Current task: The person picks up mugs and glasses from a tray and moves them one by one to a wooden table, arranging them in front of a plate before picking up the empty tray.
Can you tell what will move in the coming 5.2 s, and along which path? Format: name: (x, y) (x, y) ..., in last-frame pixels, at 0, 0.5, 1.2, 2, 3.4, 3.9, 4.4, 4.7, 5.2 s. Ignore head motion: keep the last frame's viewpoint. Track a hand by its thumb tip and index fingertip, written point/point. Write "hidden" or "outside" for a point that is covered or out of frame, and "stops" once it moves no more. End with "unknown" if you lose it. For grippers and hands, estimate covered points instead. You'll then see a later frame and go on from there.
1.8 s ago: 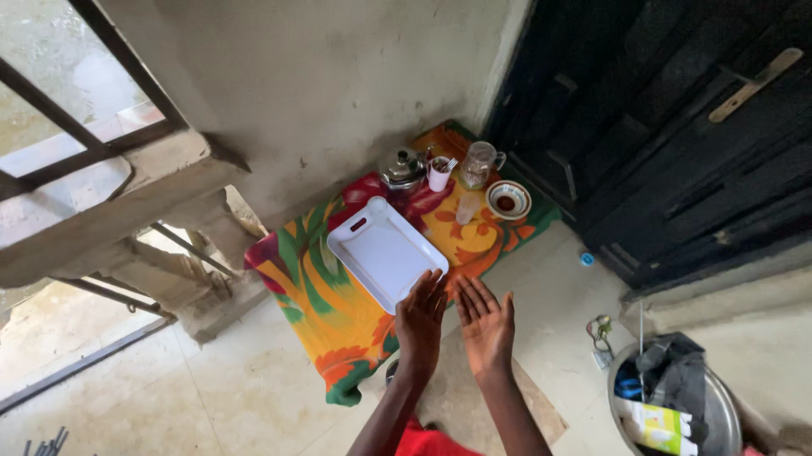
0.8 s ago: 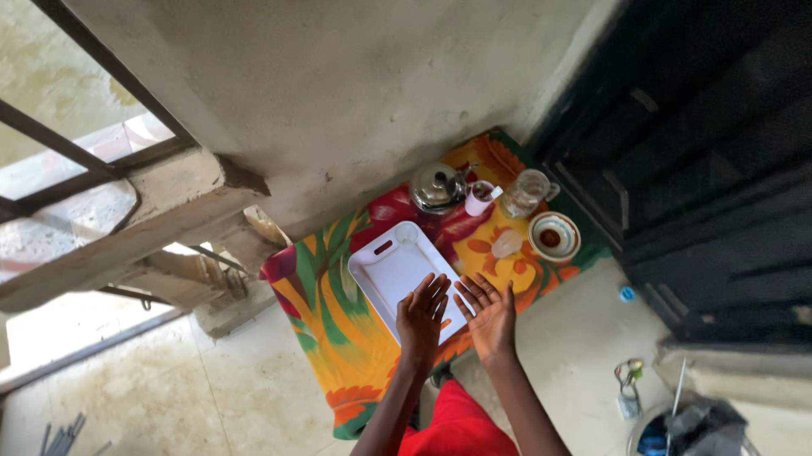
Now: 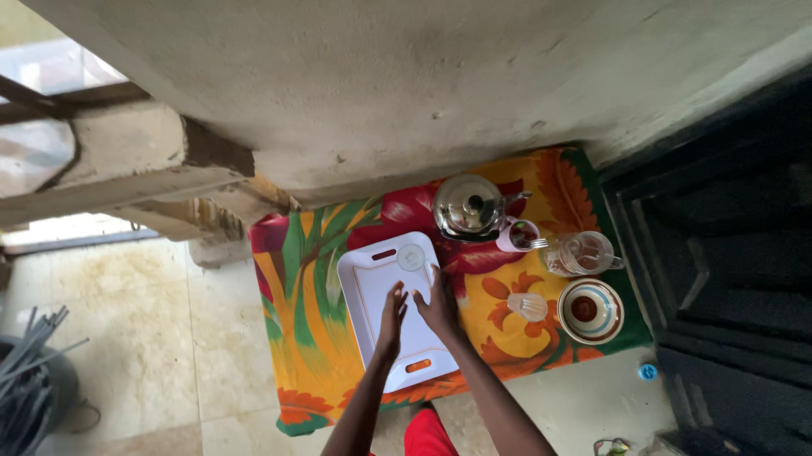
clear ribbed drinking glass: (410, 258) (410, 258) (419, 279) (370, 341) outside outside outside outside outside
left hand: (393, 294)/(400, 283) (387, 265)/(396, 262) (386, 266)/(405, 269) (325, 334)/(341, 330) outside outside outside outside outside
right hand: (414, 291)/(433, 266) (405, 289)/(424, 247) (397, 290)/(419, 253) (366, 329)/(338, 337) outside outside outside outside unknown

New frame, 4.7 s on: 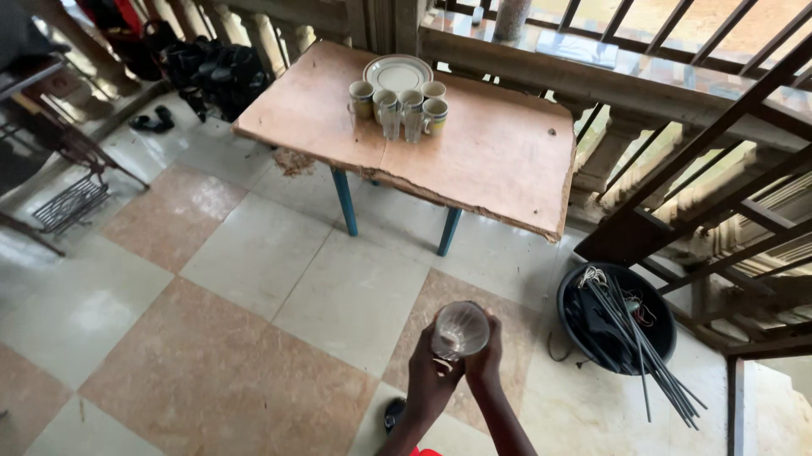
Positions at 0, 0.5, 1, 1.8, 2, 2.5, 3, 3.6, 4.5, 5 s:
clear ribbed drinking glass: (459, 332) (399, 244) (386, 172) (350, 134) (350, 130) (339, 122) (342, 122) (343, 121) (349, 87) (349, 87)
left hand: (460, 359)/(442, 317) (416, 269)/(399, 256) (389, 187)/(385, 182) (347, 148)/(334, 122) (344, 141)/(331, 118) (337, 132)/(327, 116) (339, 132)/(334, 120) (341, 132)/(334, 114) (350, 60)/(374, 61) (408, 74)/(435, 78)
right hand: (488, 319)/(471, 309) (426, 223)/(419, 218) (374, 180)/(397, 145) (342, 139)/(360, 113) (338, 133)/(356, 110) (329, 126)/(345, 117) (331, 127)/(345, 127) (338, 131)/(351, 125) (403, 80)/(395, 71) (454, 113)/(455, 99)

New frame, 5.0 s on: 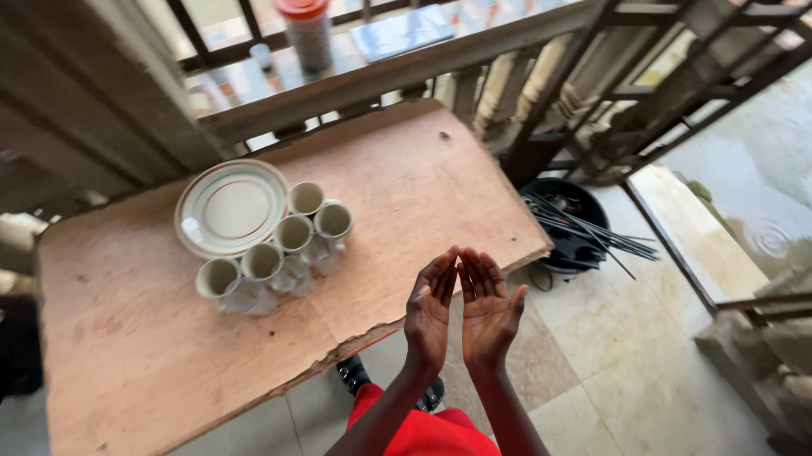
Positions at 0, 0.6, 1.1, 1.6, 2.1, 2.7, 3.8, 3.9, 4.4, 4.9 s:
left hand: (427, 288)/(444, 255) (625, 296)/(649, 275) (754, 332)/(799, 331) outside outside outside outside outside outside outside
right hand: (530, 287)/(484, 255) (724, 347)/(676, 295) outside outside outside outside outside outside outside outside

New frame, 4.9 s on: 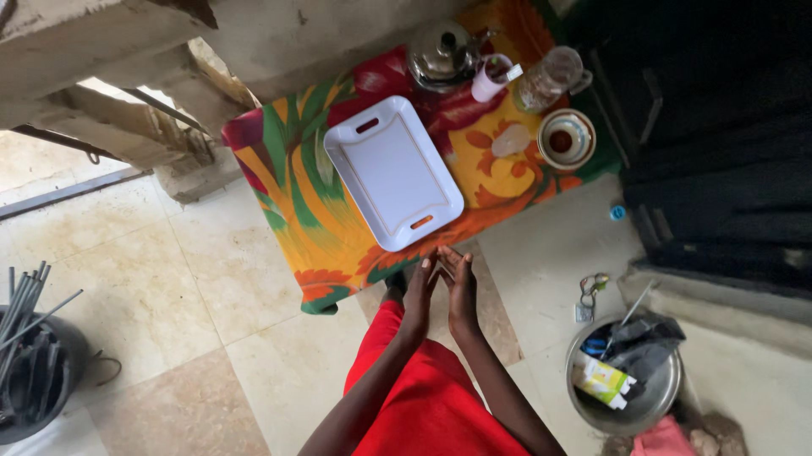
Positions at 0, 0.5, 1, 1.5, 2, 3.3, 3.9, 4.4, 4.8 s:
white plastic serving tray: (393, 174) (393, 174) (397, 187) (397, 187) (400, 186) (314, 238) (280, 350) (233, 418) outside
left hand: (421, 266)/(431, 249) (399, 206)/(396, 205) (372, 218)/(353, 212) (365, 196)/(347, 199) (356, 192)/(348, 197) (241, 342)/(275, 333) outside outside outside
right hand: (471, 255)/(445, 245) (451, 194)/(443, 197) (442, 173)/(449, 170) (432, 165)/(435, 164) (434, 156)/(441, 164) (318, 181)/(322, 188) (249, 317)/(284, 315) (175, 401)/(212, 383) outside

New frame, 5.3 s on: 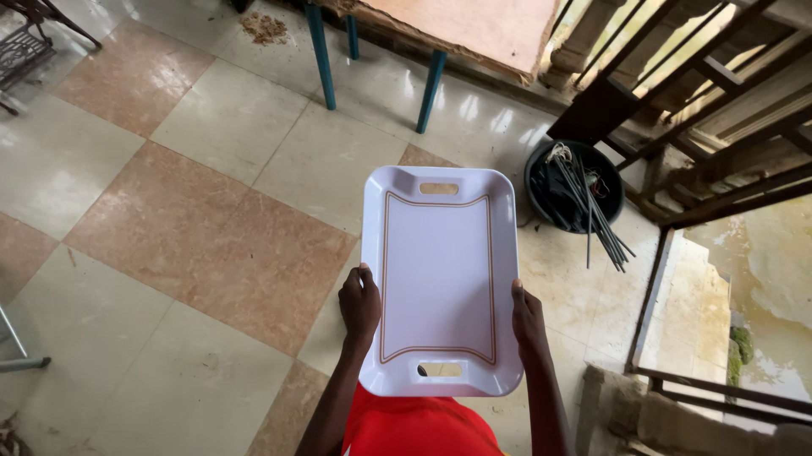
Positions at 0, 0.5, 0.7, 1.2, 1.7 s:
white plastic serving tray: (439, 280) (396, 139) (383, 104) (358, 63) outside
left hand: (363, 266)/(370, 285) (325, 133)/(328, 152) (313, 103)/(318, 125) (293, 60)/(298, 74) (246, 8)/(256, 25)
right hand: (518, 281)/(502, 306) (462, 134)/(448, 154) (448, 98)/(438, 122) (417, 52)/(411, 75) outside/(372, 9)

